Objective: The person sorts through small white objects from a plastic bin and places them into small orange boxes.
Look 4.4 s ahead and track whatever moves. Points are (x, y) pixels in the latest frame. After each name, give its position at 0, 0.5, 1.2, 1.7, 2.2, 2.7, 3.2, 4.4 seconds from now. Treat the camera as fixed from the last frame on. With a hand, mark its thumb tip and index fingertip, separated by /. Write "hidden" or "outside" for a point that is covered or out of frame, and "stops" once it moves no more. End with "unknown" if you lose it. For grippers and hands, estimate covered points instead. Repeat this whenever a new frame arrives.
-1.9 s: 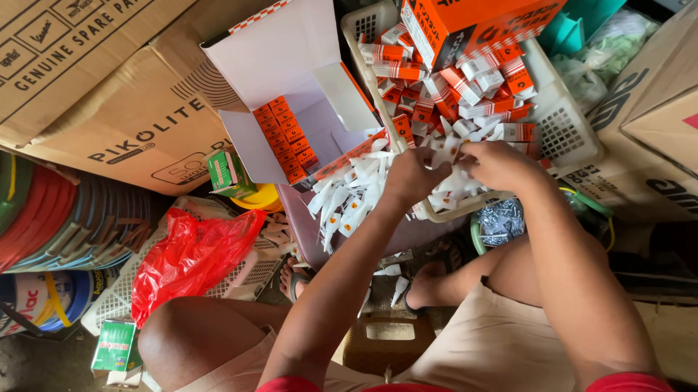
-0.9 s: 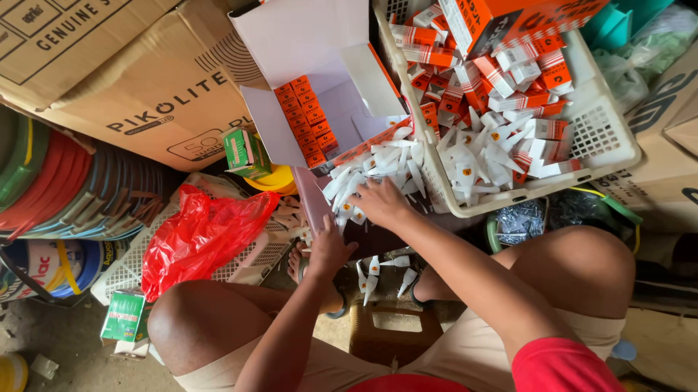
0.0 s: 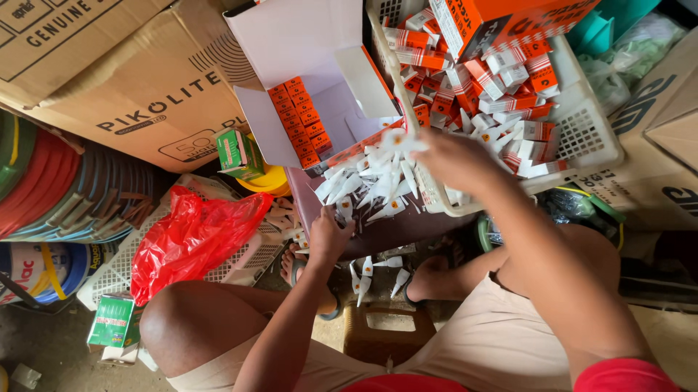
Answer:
bunch of white glue bottles: hidden hidden (352, 204) (366, 194) (374, 178) (401, 154) (487, 172) hidden
bunch of white glue bottles: hidden hidden (322, 187) (327, 179) (327, 177) (345, 168) (465, 151) hidden
left hand: (352, 223)/(330, 210) (334, 206)/(324, 199) (334, 205)/(323, 189) (329, 196)/(328, 193) (325, 194)/(324, 191) (322, 182)/(322, 183) (455, 157)/(448, 152) (340, 177)/(336, 176)
right hand: (418, 152)/(423, 150) (480, 138)/(503, 124) (354, 211)/(357, 221) (367, 200)/(370, 202) (379, 181)/(380, 181) (428, 152)/(418, 144) (501, 169)/(491, 164) (371, 185)/(371, 187)

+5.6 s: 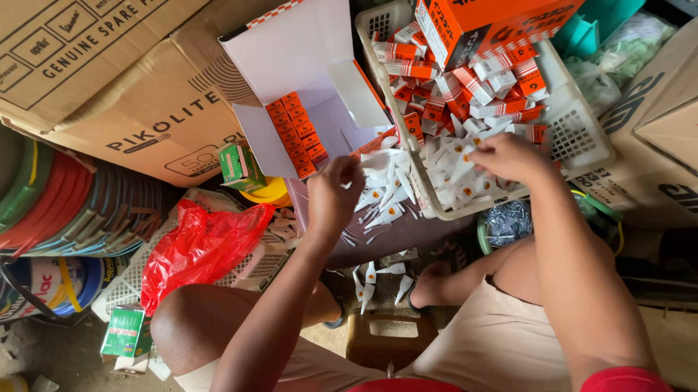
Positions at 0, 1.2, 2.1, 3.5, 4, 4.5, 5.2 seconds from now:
bunch of white glue bottles: hidden (367, 168) (349, 175) hidden hidden hidden hidden
left hand: (359, 173)/(356, 164) (322, 198)/(314, 197) (333, 191)/(325, 190) (373, 165)/(374, 157) (335, 211)/(340, 199) (336, 205)/(336, 195) (333, 199)/(331, 188)
right hand: (469, 157)/(476, 166) (367, 172)/(372, 160) (349, 182)/(349, 180) (515, 129)/(514, 125) (418, 167)/(407, 155) (366, 179)/(354, 167) (362, 170)/(364, 175)

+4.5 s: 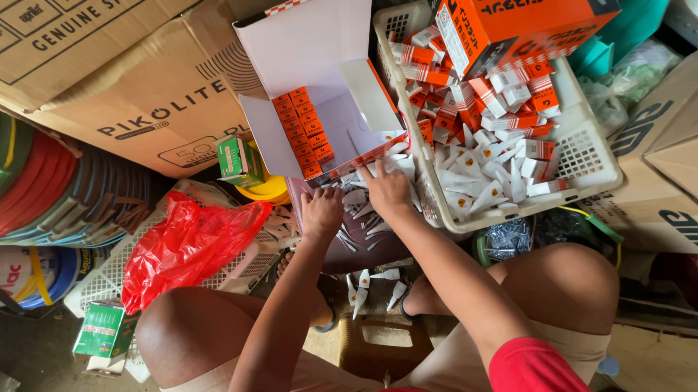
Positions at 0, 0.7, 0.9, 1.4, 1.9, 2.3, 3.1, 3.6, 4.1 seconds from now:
bunch of white glue bottles: (378, 167) (373, 167) (368, 170) (361, 173) (427, 160) (492, 152) hidden hidden hidden
bunch of white glue bottles: (333, 189) (332, 187) (333, 182) (330, 184) (358, 169) (475, 166) hidden hidden hidden
bunch of white glue bottles: hidden hidden hidden hidden hidden hidden (397, 193) (395, 165) (387, 159)
left hand: (339, 206)/(340, 196) (338, 200)/(337, 189) (337, 199)/(337, 187) (315, 193)/(315, 187) (341, 181)/(342, 173) (461, 173)/(462, 162) (376, 232)/(373, 227) (364, 226)/(362, 223) (348, 217)/(344, 211)
right hand: (373, 183)/(362, 169) (370, 173)/(372, 178) (365, 173)/(371, 175) (375, 175)/(378, 175) (435, 153)/(433, 142) (495, 146)/(491, 148) (392, 210)/(386, 197) (391, 179)/(392, 167) (386, 165)/(386, 166)

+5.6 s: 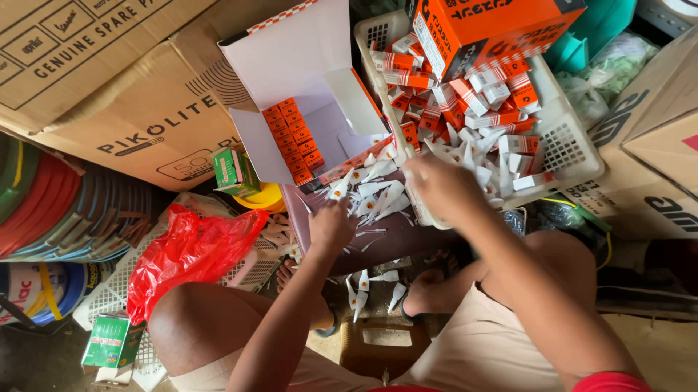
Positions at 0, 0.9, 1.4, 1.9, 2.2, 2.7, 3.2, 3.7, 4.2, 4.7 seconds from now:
bunch of white glue bottles: (376, 193) (374, 193) (368, 179) (437, 156) (466, 160) hidden hidden hidden hidden hidden
bunch of white glue bottles: (339, 189) (336, 193) (341, 184) (364, 164) (439, 162) hidden hidden hidden hidden hidden
left hand: (352, 217)/(350, 210) (342, 212)/(342, 211) (338, 197)/(335, 197) (353, 171)/(353, 173) (427, 174)/(425, 171) (352, 187)/(354, 180) (344, 205)/(330, 190) stops
right hand: (419, 180)/(406, 169) (373, 205)/(381, 208) (376, 185)/(374, 183) (451, 140)/(457, 135) (463, 171)/(474, 163) (450, 144)/(451, 138) (362, 176)/(378, 158) (361, 185)/(361, 171) (366, 173)/(371, 171) (370, 178)/(374, 178)

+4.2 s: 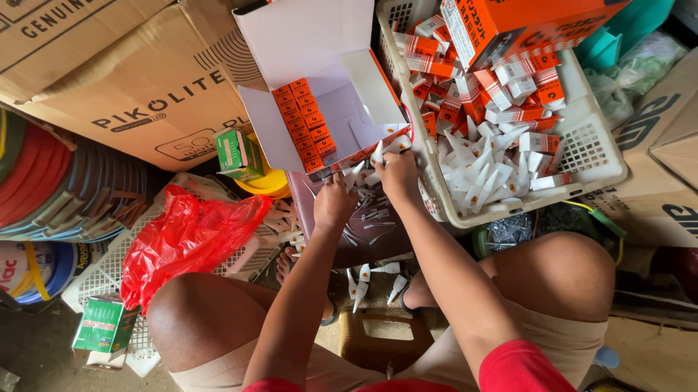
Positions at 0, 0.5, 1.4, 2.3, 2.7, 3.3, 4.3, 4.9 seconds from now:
bunch of white glue bottles: (384, 152) (380, 163) (490, 154) hidden hidden hidden hidden hidden
bunch of white glue bottles: (349, 177) (348, 180) (457, 159) hidden hidden hidden hidden hidden
bunch of white glue bottles: hidden hidden hidden (380, 167) (382, 159) (394, 164) (491, 175) hidden
left hand: (352, 195)/(340, 180) (351, 194)/(341, 181) (451, 180)/(447, 155) (346, 249)/(306, 192) (355, 250)/(315, 193) (362, 219)/(326, 182) (347, 192)/(341, 180) (344, 182)/(347, 172)
right hand: (380, 162)/(384, 160) (384, 167)/(388, 168) (495, 159)/(498, 160) (366, 183)/(366, 181) (370, 174)/(372, 177) (395, 158)/(398, 162) (493, 155)/(495, 157) (494, 165)/(498, 160)

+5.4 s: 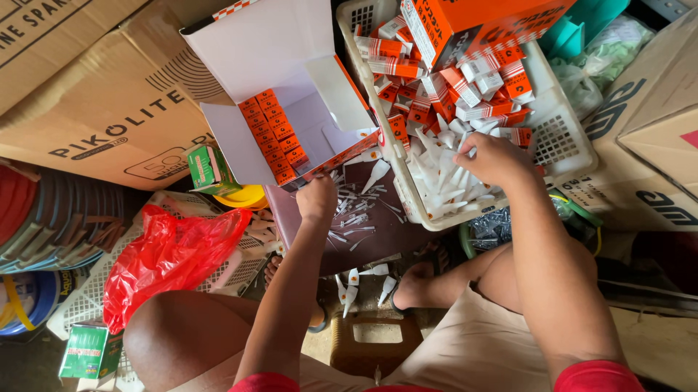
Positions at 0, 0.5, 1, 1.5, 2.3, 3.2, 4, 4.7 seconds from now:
white glue bottle: (377, 173) (377, 173) (377, 173) (374, 157) (377, 154) (442, 146) hidden hidden
left hand: (324, 187)/(323, 185) (350, 184)/(345, 180) (375, 180)/(361, 169) (377, 168)/(375, 165) (384, 166)/(371, 171) (320, 176)/(325, 172) (277, 186)/(280, 175) (271, 148)/(275, 140)
right hand: (459, 156)/(463, 154) (450, 152)/(461, 148) (451, 152)/(460, 147) (446, 152)/(456, 146) (430, 143)/(431, 127) (443, 154)/(451, 140) (349, 179)/(347, 162) (363, 167)/(365, 166)

